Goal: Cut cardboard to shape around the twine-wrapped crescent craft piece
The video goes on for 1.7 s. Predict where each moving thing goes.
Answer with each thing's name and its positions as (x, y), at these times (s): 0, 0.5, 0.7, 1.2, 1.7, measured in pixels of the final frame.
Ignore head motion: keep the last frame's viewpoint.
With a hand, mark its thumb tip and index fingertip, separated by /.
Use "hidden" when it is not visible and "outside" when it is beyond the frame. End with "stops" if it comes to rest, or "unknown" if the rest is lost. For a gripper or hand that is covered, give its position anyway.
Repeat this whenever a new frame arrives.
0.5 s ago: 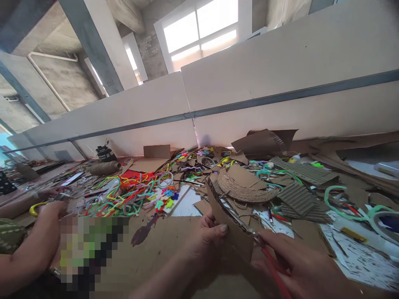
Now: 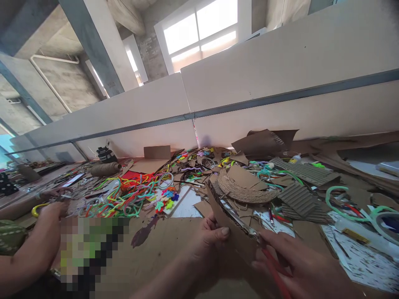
curved brown cardboard piece: (229, 226) (224, 222) (231, 235) (236, 248) (240, 215)
red-handled scissors: (271, 251) (276, 247) (289, 231) (282, 247) (282, 237)
left hand: (231, 234)/(235, 216) (224, 225)/(228, 208) (228, 234)/(233, 213) (236, 243)/(243, 229) (231, 219)/(242, 227)

